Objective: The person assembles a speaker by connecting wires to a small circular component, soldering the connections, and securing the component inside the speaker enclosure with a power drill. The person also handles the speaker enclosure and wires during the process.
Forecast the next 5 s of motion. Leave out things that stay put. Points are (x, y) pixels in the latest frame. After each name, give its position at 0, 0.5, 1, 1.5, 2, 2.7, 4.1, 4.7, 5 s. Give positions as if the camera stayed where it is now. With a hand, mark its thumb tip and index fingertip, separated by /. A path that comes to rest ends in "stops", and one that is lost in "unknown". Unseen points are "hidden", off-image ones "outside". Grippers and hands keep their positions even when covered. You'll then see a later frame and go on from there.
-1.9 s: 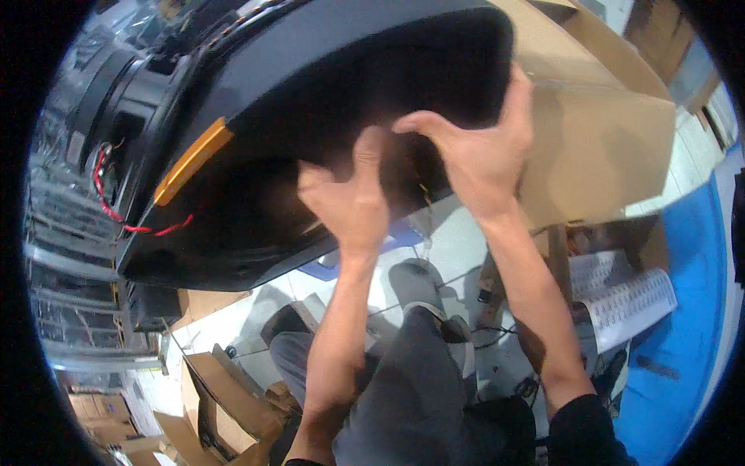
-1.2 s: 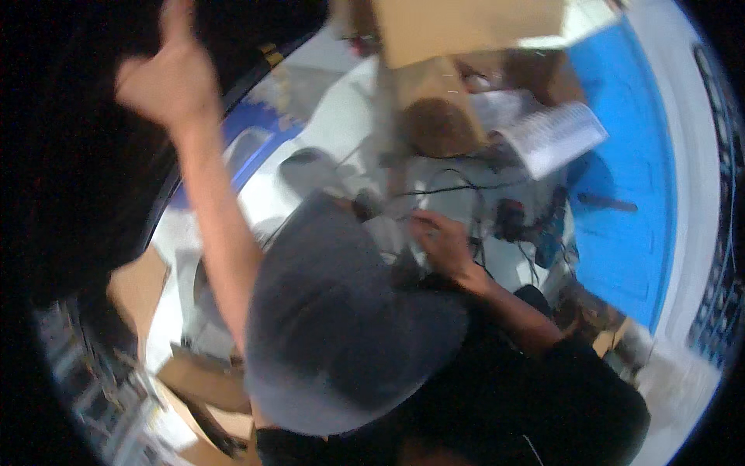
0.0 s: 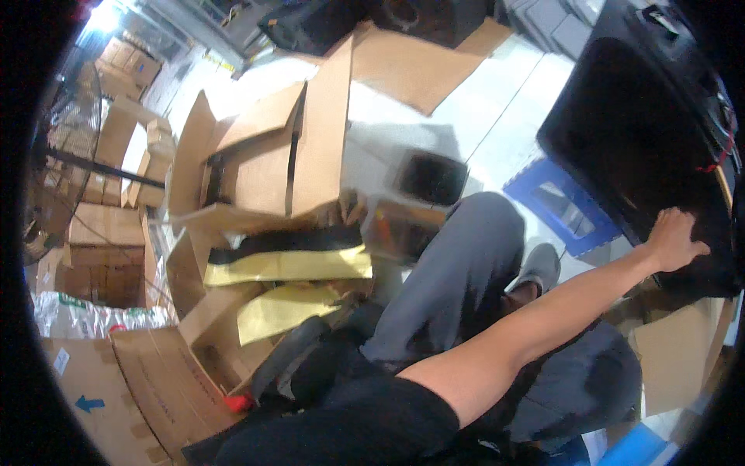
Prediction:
left hand: (702, 252)/(684, 227) (689, 242)/(667, 218) (687, 241)/(669, 224) (689, 234)/(670, 215) (688, 217)/(669, 193) (696, 216)/(679, 191) (694, 212)/(679, 184) (690, 200)/(680, 176) (687, 192)/(674, 164)
right hand: (558, 355)/(560, 350) (552, 338)/(554, 334) (527, 341)/(529, 336) (506, 329)/(510, 323) (486, 319)/(490, 312) (562, 458)/(564, 457) (559, 450)/(562, 443) (498, 452)/(499, 444) (492, 437)/(502, 436)

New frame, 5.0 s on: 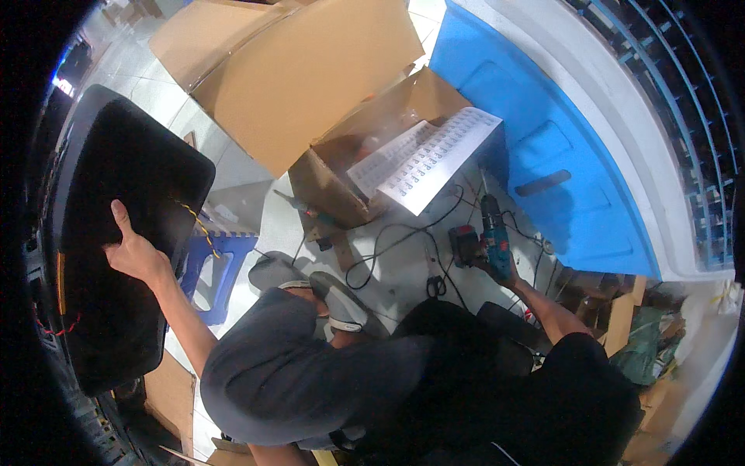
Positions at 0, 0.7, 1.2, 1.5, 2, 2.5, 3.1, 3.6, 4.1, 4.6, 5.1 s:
teal cordless power drill: (495, 239) (494, 260) (441, 318) (397, 312) (170, 291) (210, 258) (239, 241) (225, 247) (172, 270) (125, 294) (121, 292)
left hand: (120, 200)/(116, 210) (129, 190)/(127, 201) (129, 188)/(125, 200) (129, 189)/(125, 200) (132, 188)/(131, 199) (136, 188)/(140, 202) (134, 189)/(138, 204) (130, 191)/(123, 198) (131, 191)/(122, 198) (132, 190)/(130, 200) (134, 193)/(133, 202)
right hand: (478, 260)/(478, 244) (500, 265)/(498, 243) (490, 294)/(459, 274) (437, 305)/(420, 280) (304, 267)/(280, 226) (311, 245)/(299, 206) (318, 239)/(311, 203) (331, 228)/(333, 197) (312, 248)/(303, 202) (271, 264)/(248, 217) (232, 265)/(199, 221)

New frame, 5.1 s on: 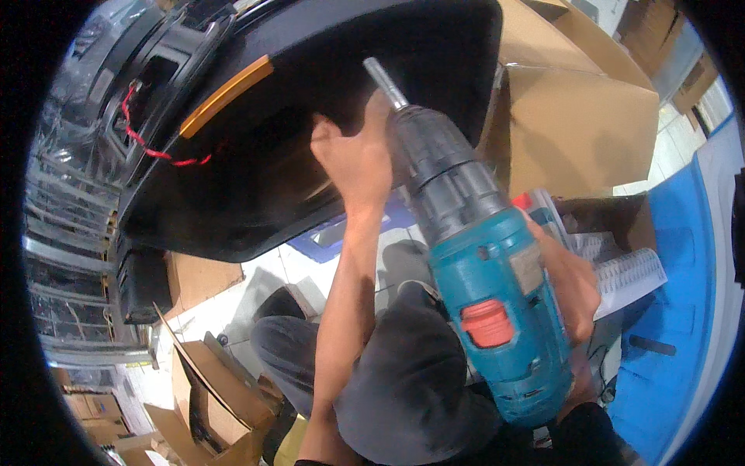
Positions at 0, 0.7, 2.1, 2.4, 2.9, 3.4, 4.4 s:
teal cordless power drill: (481, 250) (458, 265) (468, 266) (477, 259) (506, 300) (539, 274) (533, 241)
left hand: (378, 95)/(358, 101) (376, 93)/(344, 108) (379, 98)/(364, 92) (379, 97)/(363, 92) (385, 96)/(362, 93) (391, 92)/(353, 88) (388, 91)/(345, 93)
right hand: (498, 275)/(517, 215) (490, 274)/(509, 212) (497, 284)/(530, 225) (494, 286)/(522, 220) (513, 307)/(531, 259) (527, 288)/(545, 238) (522, 264)/(543, 206)

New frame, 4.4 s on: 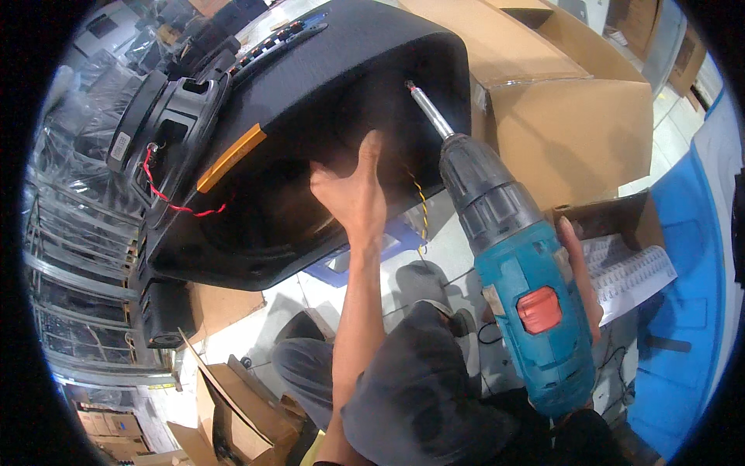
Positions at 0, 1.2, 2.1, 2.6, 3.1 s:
teal cordless power drill: (520, 259) (529, 245) (515, 243) (581, 351) hidden
left hand: (376, 130)/(340, 133) (378, 130)/(346, 130) (375, 130)/(341, 131) (384, 137)/(351, 144) (256, 359)/(253, 353)
right hand: (512, 281)/(528, 225) (508, 287)/(519, 229) (513, 267)/(521, 223) (582, 384)/(581, 336) (638, 390)/(608, 338)

